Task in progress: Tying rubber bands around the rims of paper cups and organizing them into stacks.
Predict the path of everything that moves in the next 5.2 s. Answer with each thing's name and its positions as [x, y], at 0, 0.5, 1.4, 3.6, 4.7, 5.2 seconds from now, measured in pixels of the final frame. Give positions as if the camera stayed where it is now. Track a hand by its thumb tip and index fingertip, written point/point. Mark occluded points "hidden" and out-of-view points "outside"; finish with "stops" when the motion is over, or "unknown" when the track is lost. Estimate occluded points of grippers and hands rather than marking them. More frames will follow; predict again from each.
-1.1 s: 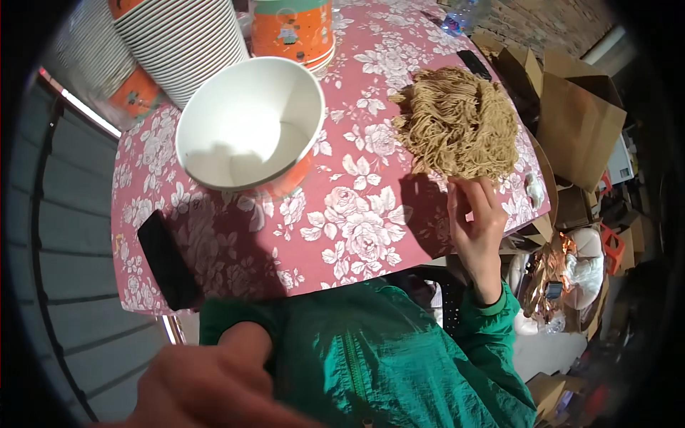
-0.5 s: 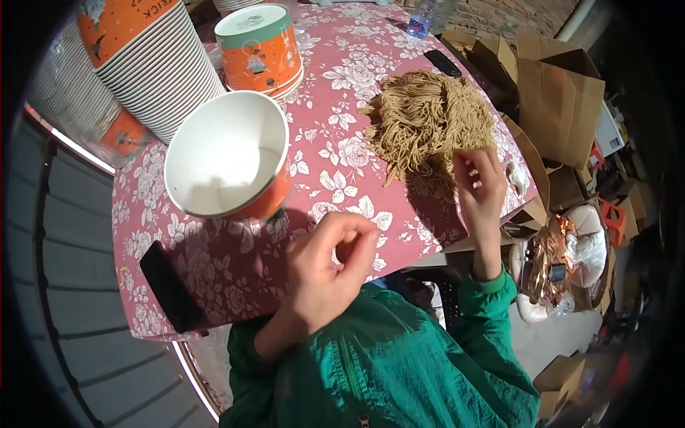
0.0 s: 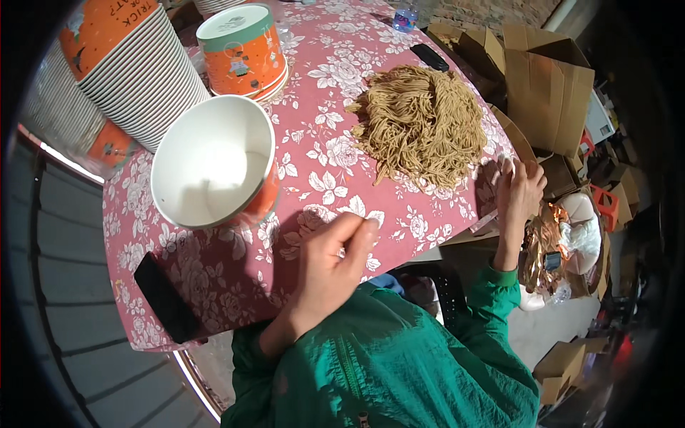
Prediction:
single tan string: hidden hidden hidden hidden [386, 247] [357, 234]
left hand: [372, 228]/[367, 238] [377, 230]/[376, 223] [457, 222]/[462, 194] [309, 275]/[303, 273] [304, 294]/[310, 286] [311, 275]/[309, 272]
right hand: [510, 159]/[517, 161] [480, 149]/[492, 138] [519, 181]/[523, 182] [398, 183]/[398, 183] [477, 197]/[478, 194] [327, 285]/[308, 254]

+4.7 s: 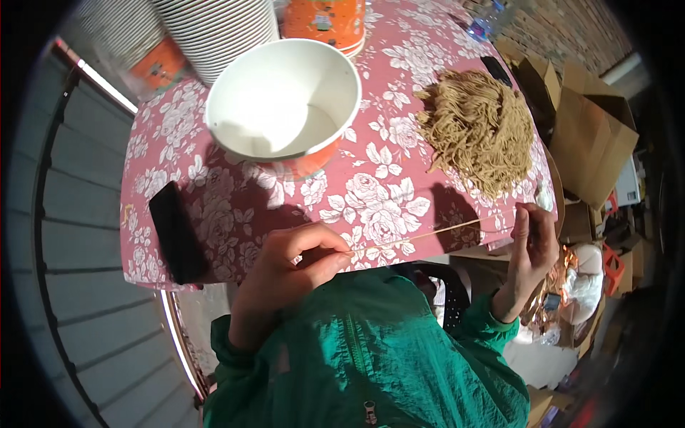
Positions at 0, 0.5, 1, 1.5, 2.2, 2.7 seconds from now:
orange paper tub with white interior: [284, 105] [284, 105] [284, 105] [284, 105] [319, 95] [298, 101]
single tan string: [430, 233] [411, 212] [361, 227] [391, 228] [389, 209] [367, 201]
left hand: [339, 260]/[346, 254] [352, 242]/[351, 238] [308, 240]/[307, 233] [307, 240]/[305, 235] [285, 155]/[307, 132] [272, 154]/[276, 144]
right hand: [519, 211]/[519, 208] [365, 257]/[357, 220] [359, 238]/[360, 225] [335, 245]/[331, 233] [385, 202]/[386, 203] [356, 197]/[358, 198]

